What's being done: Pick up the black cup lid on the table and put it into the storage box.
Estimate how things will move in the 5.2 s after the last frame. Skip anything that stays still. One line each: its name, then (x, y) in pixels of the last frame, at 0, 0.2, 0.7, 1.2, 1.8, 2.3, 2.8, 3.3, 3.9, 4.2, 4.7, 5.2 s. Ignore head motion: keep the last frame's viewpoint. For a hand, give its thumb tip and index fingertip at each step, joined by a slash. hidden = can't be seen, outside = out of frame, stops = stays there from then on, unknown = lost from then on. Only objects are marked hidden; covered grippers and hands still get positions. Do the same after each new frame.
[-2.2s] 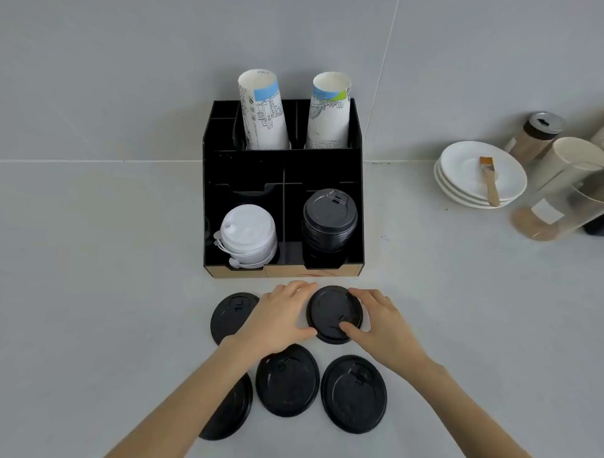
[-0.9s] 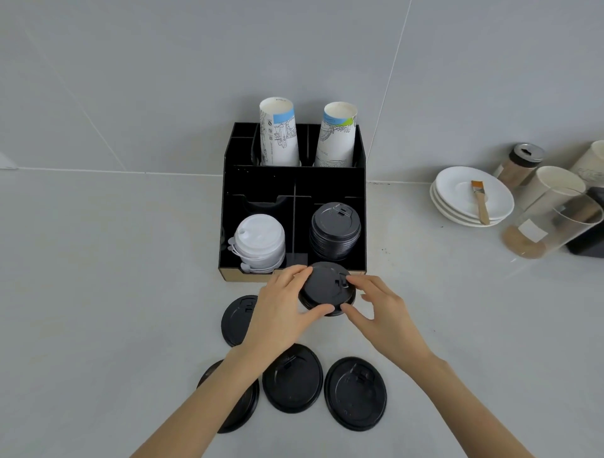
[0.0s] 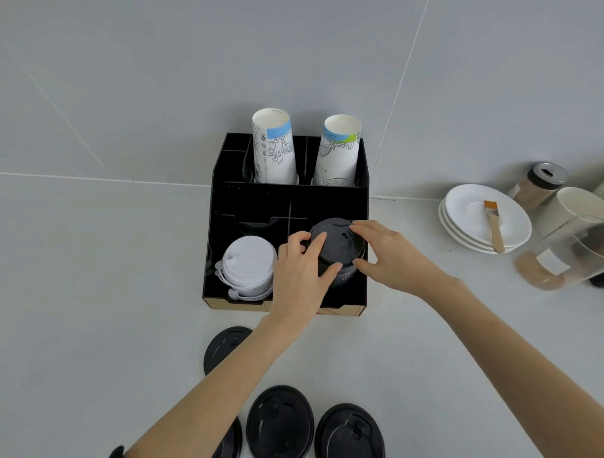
black cup lid: (350, 438) (350, 438) (350, 438) (350, 438) (350, 438) (351, 442) (349, 418) (339, 336) (336, 262) (337, 244) stops
left hand: (337, 262)/(322, 230) (337, 264)/(320, 233) (340, 266)/(322, 237) (328, 279)/(317, 245) (341, 435)/(342, 377) outside/(344, 402) (342, 448)/(344, 378) (330, 362)/(328, 312) (330, 281)/(325, 243) (329, 263)/(326, 229) (327, 262)/(325, 230) (307, 281)/(305, 249)
right hand: (353, 256)/(349, 220) (351, 256)/(344, 220) (351, 261)/(345, 226) (354, 274)/(350, 234) (360, 410)/(360, 358) outside/(363, 407) (357, 456)/(361, 392) (343, 366)/(354, 316) (341, 281)/(352, 243) (339, 263)/(355, 232) (334, 264)/(352, 235) (344, 287)/(355, 250)

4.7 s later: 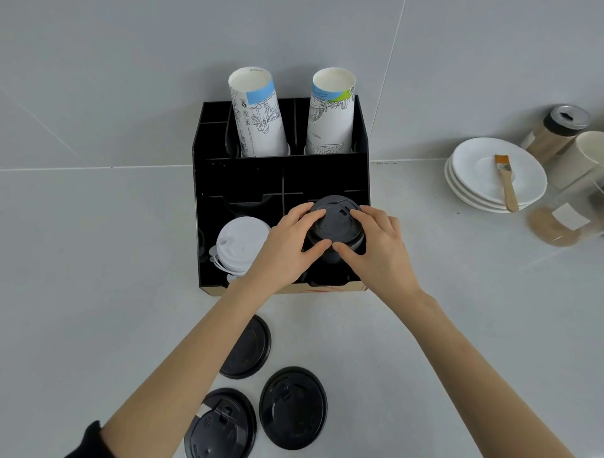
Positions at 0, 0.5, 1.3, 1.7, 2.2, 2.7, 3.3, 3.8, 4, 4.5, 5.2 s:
black cup lid: (293, 407) (293, 407) (293, 407) (292, 416) (288, 390) (298, 319) (318, 239) (339, 215) (339, 218) (338, 219) (333, 220)
left hand: (328, 239)/(323, 204) (307, 262)/(303, 227) (274, 406)/(265, 356) outside/(273, 375) (299, 434)/(274, 341) (297, 345)/(279, 274) (300, 254)/(302, 211) (315, 226)/(323, 193) (321, 231)/(327, 197) (324, 234)/(324, 195) (242, 300)/(237, 259)
right hand: (336, 241)/(354, 207) (348, 265)/(358, 224) (321, 404)/(305, 351) (313, 424)/(299, 368) (303, 408)/(300, 352) (310, 345)/(315, 302) (336, 272)/(338, 241) (347, 247)/(356, 217) (347, 249)/(354, 220) (347, 258)/(353, 223) (276, 320)/(271, 280)

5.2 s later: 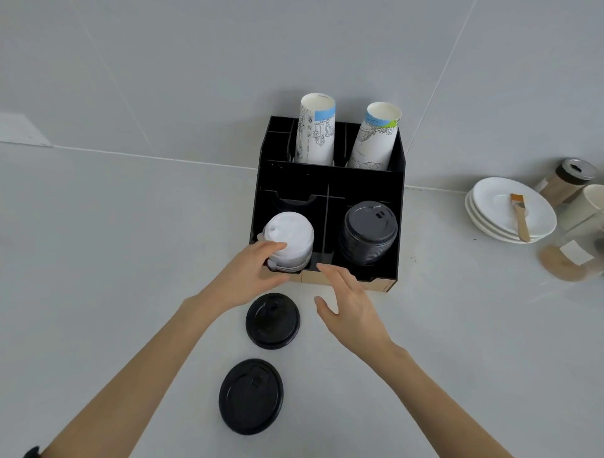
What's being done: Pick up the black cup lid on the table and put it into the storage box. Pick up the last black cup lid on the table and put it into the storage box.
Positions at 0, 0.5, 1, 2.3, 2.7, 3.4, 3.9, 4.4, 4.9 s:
black cup lid: (273, 320) (272, 320) (270, 318) (363, 220) (371, 220) stops
left hand: (287, 276)/(285, 243) (259, 325)/(251, 288) (268, 332)/(259, 291) (359, 242)/(358, 200) (367, 239)/(367, 201) (360, 241)/(359, 202) (305, 284)/(302, 244) (250, 360)/(241, 317) (246, 412)/(235, 357)
right hand: (314, 296)/(314, 262) (283, 332)/(282, 290) (281, 331)/(281, 290) (363, 241)/(380, 216) (372, 237)/(388, 216) (371, 245)/(386, 218) (334, 290)/(339, 254) (286, 362)/(282, 319) (266, 404)/(257, 356)

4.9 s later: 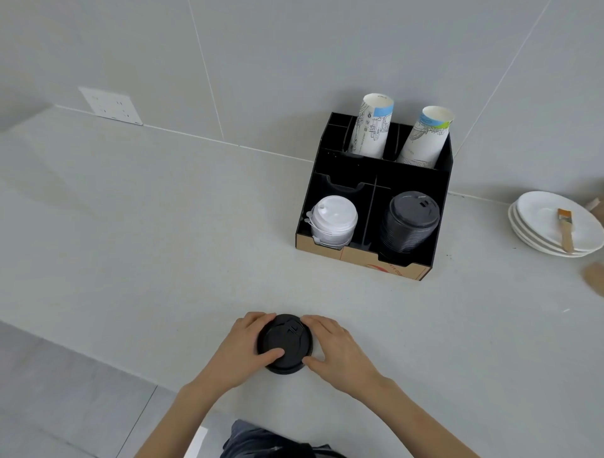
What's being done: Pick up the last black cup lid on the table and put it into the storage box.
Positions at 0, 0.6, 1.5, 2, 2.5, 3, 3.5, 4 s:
black cup lid: (285, 344) (305, 323) (375, 247) (413, 207) (418, 207) (416, 210) (414, 210) (417, 205)
left hand: (286, 347)/(278, 308) (310, 332)/(303, 288) (374, 256)/(376, 216) (405, 217)/(409, 186) (414, 219)/(415, 187) (413, 223)/(413, 192) (409, 222)/(411, 193) (412, 206)/(403, 169)
right hand: (301, 349)/(297, 309) (321, 332)/(317, 292) (395, 259)/(395, 230) (426, 221)/(431, 198) (428, 221)/(435, 199) (425, 226)/(434, 203) (419, 226)/(433, 205) (423, 220)/(441, 193)

